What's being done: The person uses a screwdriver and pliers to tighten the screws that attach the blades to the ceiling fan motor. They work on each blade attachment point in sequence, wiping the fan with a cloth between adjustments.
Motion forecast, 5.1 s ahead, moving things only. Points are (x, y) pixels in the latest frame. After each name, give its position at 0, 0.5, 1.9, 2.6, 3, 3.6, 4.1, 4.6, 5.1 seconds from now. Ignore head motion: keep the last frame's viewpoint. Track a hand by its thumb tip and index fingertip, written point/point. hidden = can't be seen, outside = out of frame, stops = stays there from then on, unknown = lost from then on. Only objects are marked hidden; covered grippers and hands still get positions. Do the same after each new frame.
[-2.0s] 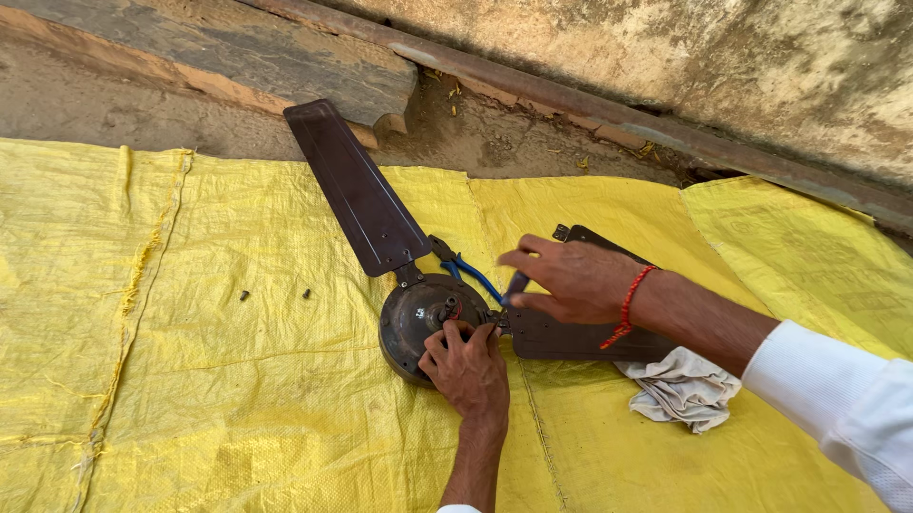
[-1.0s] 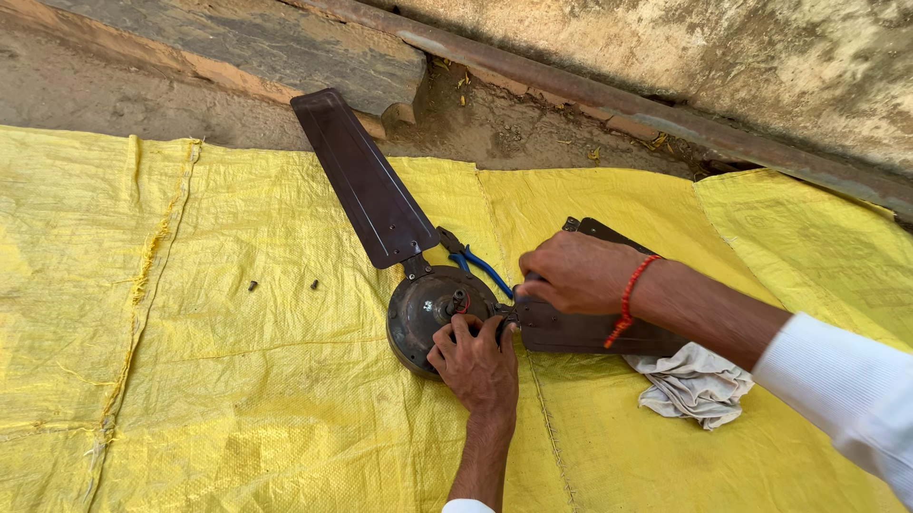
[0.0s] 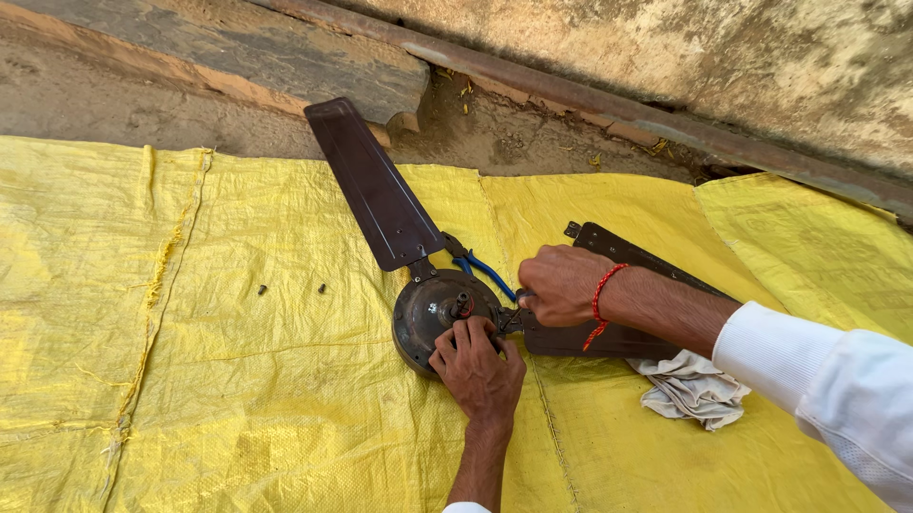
right hand: (525, 305)/(557, 305) (547, 302)/(555, 297) (539, 289)/(551, 287) (518, 297)/(530, 271) (510, 269)/(548, 278) (530, 275)/(563, 285) (518, 282)/(554, 290) (530, 302)/(546, 295) (542, 303)/(541, 286)

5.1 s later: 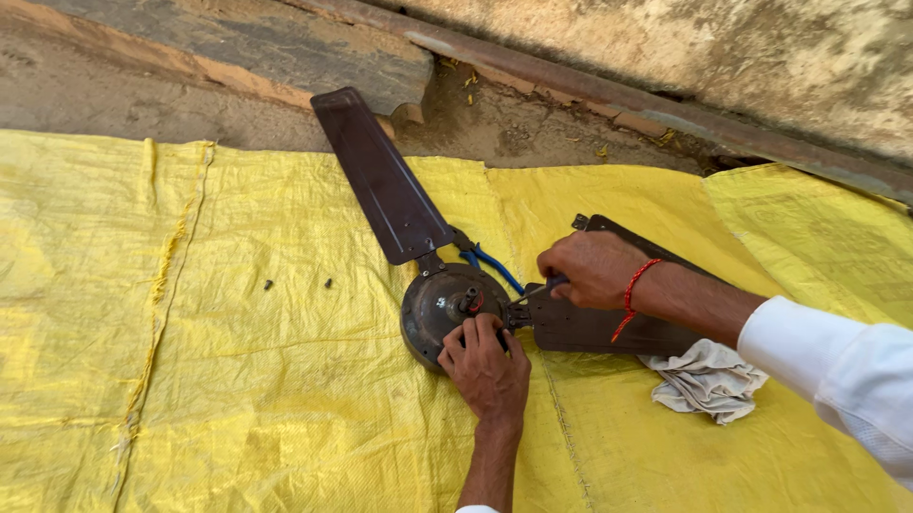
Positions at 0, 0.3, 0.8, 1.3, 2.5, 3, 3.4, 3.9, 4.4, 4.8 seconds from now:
blue-handled screwdriver: (545, 286) (533, 290) (538, 290) (564, 377) (564, 377) (564, 377) (564, 377) (564, 377) (564, 377) (574, 417)
white cloth: (706, 380) (706, 380) (706, 380) (706, 380) (297, 122) (339, 79) (298, 118) (423, 231) (689, 252) (637, 246)
dark brown ceiling fan with two blades: (455, 316) (457, 316) (459, 316) (458, 315) (465, 319) (468, 322) (470, 325) (474, 329) (482, 332) (473, 340)
left hand: (505, 332)/(494, 324) (507, 334)/(495, 324) (507, 334)/(497, 326) (500, 333)/(497, 325) (486, 303)/(472, 299) unknown
right hand: (554, 298)/(553, 280) (529, 287)/(550, 270) (536, 276)/(560, 298) (617, 350)/(630, 344) (340, 178)/(345, 146) (312, 128)/(336, 123) (333, 152)/(345, 138) (505, 262)/(497, 256) (716, 268)/(724, 224) (581, 437)/(585, 426)

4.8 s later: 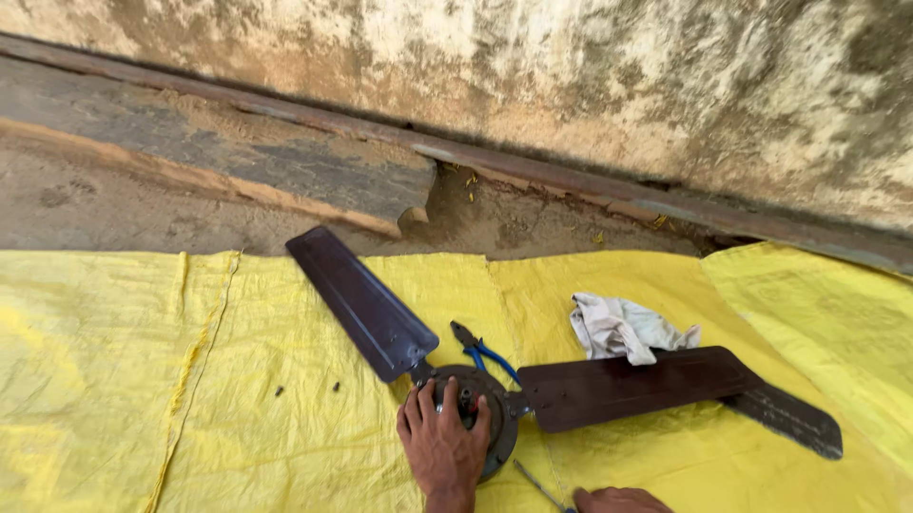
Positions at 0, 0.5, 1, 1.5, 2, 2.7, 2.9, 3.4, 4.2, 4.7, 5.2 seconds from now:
blue-handled screwdriver: (559, 503) (559, 381) (525, 371) (523, 373) (515, 373) (506, 384) (523, 385) (512, 401) (511, 405) (509, 401) (513, 378)
right hand: outside/(592, 504) (605, 386)/(583, 369) (580, 377)/(543, 362) (583, 377)/(545, 363) (578, 380)/(539, 365) (532, 378)/(548, 374) (544, 376)/(553, 370) (547, 394)/(543, 383) (542, 399)/(553, 396) (536, 400)/(551, 392) (520, 372)/(548, 372)

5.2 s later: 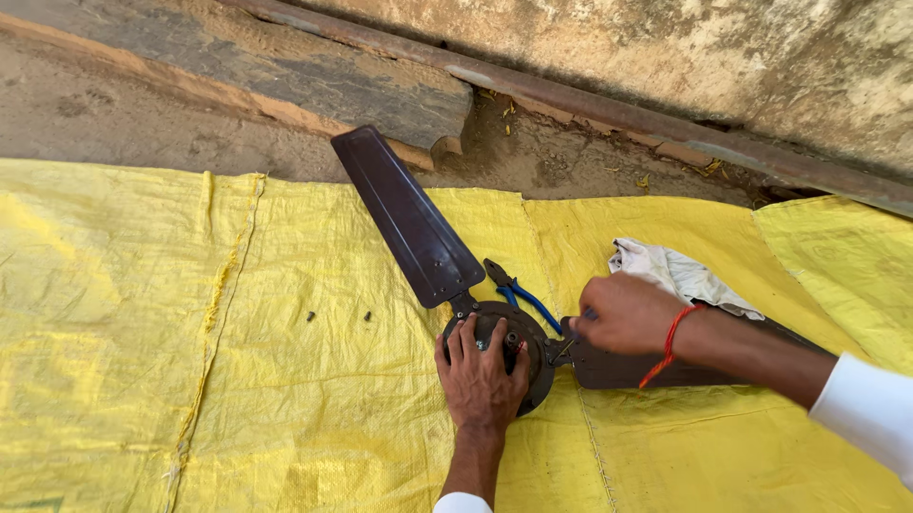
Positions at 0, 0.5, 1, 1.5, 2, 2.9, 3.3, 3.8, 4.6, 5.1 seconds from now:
blue-handled screwdriver: (582, 322) (566, 256) (586, 250) stops
blue-handled pliers: (514, 289) (514, 289) (509, 286) (523, 239) (584, 354) (556, 377) (583, 358) (551, 381) (578, 369) (582, 378)
right hand: (571, 322)/(599, 326) (573, 294)/(572, 267) (518, 319)/(552, 311) (534, 272)/(538, 232) (624, 390)/(573, 340) (547, 438)/(555, 351) (627, 394)/(562, 340) (538, 432)/(556, 349) (607, 424)/(561, 339) (609, 428)/(566, 346)

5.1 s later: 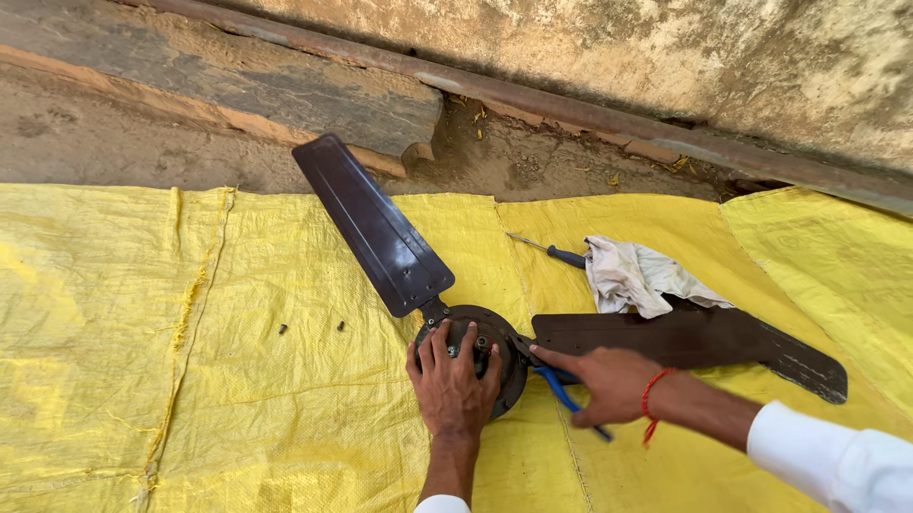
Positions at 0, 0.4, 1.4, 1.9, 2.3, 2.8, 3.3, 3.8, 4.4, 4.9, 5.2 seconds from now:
blue-handled pliers: (551, 376) (559, 366) (554, 370) (559, 374) (562, 392) (544, 398) (514, 393) (545, 403) (534, 405) (554, 391) (551, 401)
right hand: (581, 425)/(538, 345) (596, 406)/(537, 341) (576, 422)/(534, 341) (581, 418)/(552, 346) (588, 447)/(553, 365) (555, 456)/(544, 370) (496, 427)/(529, 366) (551, 463)/(541, 373) (524, 455)/(538, 369) (559, 445)/(545, 358) (554, 460)/(549, 369)

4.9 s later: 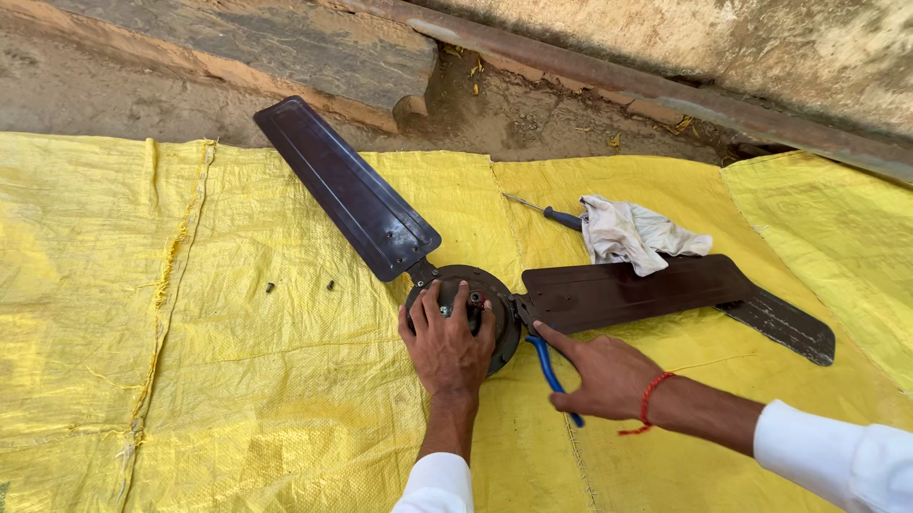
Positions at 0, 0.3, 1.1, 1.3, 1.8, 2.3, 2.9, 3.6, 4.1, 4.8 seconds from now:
blue-handled pliers: (546, 351) (543, 361) (517, 356) (519, 352) (529, 352) (528, 327) (549, 317) (528, 333) (552, 322) (552, 323)
right hand: (550, 403)/(539, 318) (544, 417)/(542, 330) (502, 401)/(527, 324) (502, 400)/(524, 319) (533, 402)/(530, 317) (512, 364)/(527, 300) (580, 356)/(539, 294) (523, 388)/(535, 310) (578, 368)/(543, 292) (574, 372)/(546, 294)

